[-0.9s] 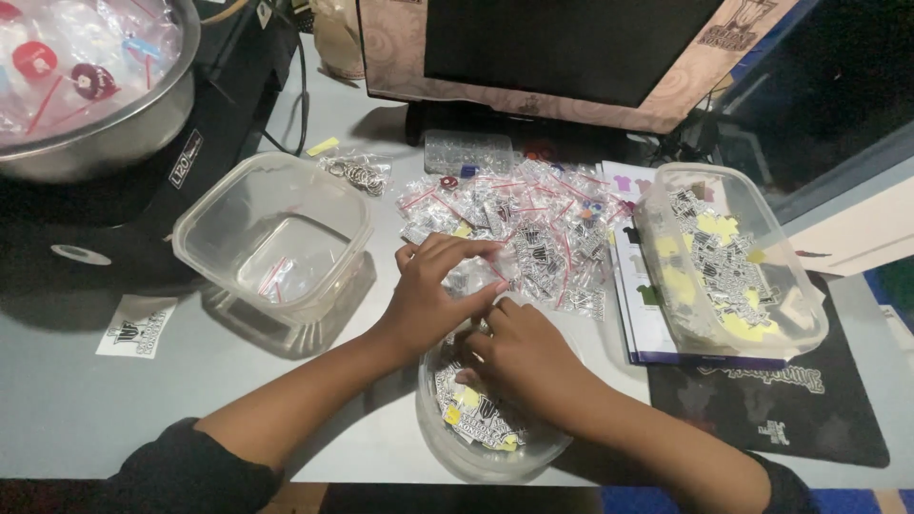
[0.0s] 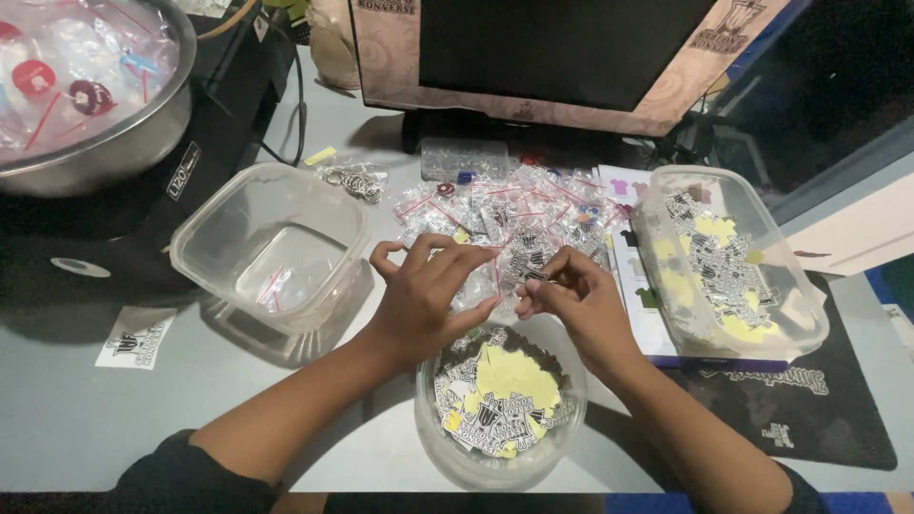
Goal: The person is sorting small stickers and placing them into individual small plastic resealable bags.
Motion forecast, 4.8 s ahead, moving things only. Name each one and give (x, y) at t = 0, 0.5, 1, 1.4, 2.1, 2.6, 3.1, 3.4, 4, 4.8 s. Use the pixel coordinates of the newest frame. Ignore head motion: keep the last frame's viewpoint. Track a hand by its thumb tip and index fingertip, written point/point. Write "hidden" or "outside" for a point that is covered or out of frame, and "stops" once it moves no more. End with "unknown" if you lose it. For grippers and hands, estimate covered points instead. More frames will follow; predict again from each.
small clear zip bag with red seal: (480, 280) (484, 281) (494, 285) (499, 290) (504, 294) (508, 300) (502, 302) (504, 298) (502, 299) (462, 254)
small black-and-white sticker: (534, 276) (521, 277) (518, 279) (514, 285) (519, 289) hidden hidden hidden hidden hidden
left hand: (492, 294)/(494, 254) (494, 293)/(496, 254) (497, 295)/(501, 261) (497, 297)/(502, 269) (505, 307)/(506, 278) (511, 322)/(519, 282) (494, 288)/(495, 284) (501, 296)/(506, 281) (499, 295)/(502, 273) (478, 273)/(464, 224)
right hand: (531, 284)/(537, 279) (527, 290)/(530, 273) (519, 285)/(520, 296) (519, 294)/(517, 288) (510, 299)/(507, 276) (513, 304)/(522, 289) (513, 310)/(512, 298) (515, 306)/(520, 297) (513, 310)/(512, 296) (477, 343)/(457, 326)

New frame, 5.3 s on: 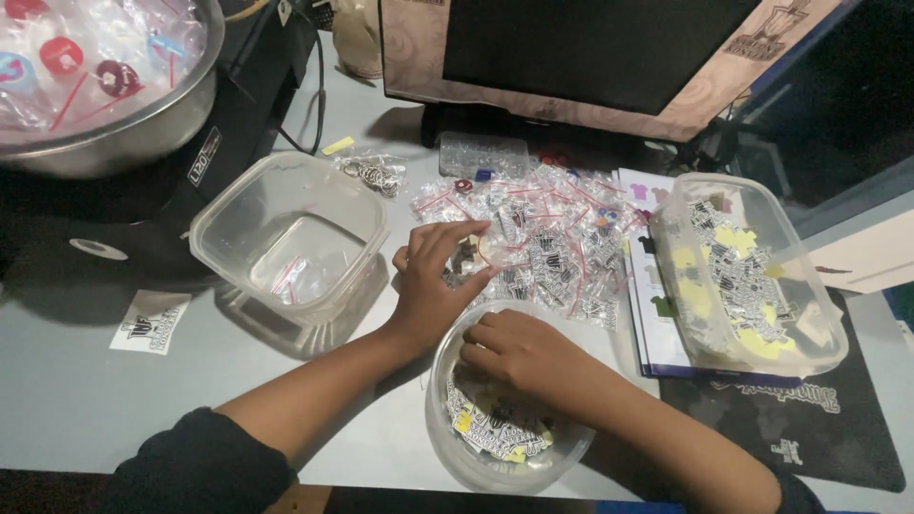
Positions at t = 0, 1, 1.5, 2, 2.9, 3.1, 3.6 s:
small clear zip bag with red seal: (486, 251) (506, 280) (524, 298) (520, 292) (516, 289) (516, 286) (524, 266)
left hand: (495, 273)/(488, 225) (502, 295)/(520, 256) (521, 320)/(533, 278) (509, 285)/(517, 265) (507, 276)/(511, 261) (498, 266)/(504, 253) (504, 287)/(504, 239)
right hand: (474, 366)/(464, 351) (533, 289)/(539, 281) (527, 293)/(531, 284) (528, 292)/(555, 298) (525, 299)/(529, 294) (528, 290)/(522, 282) (544, 272)/(543, 276)

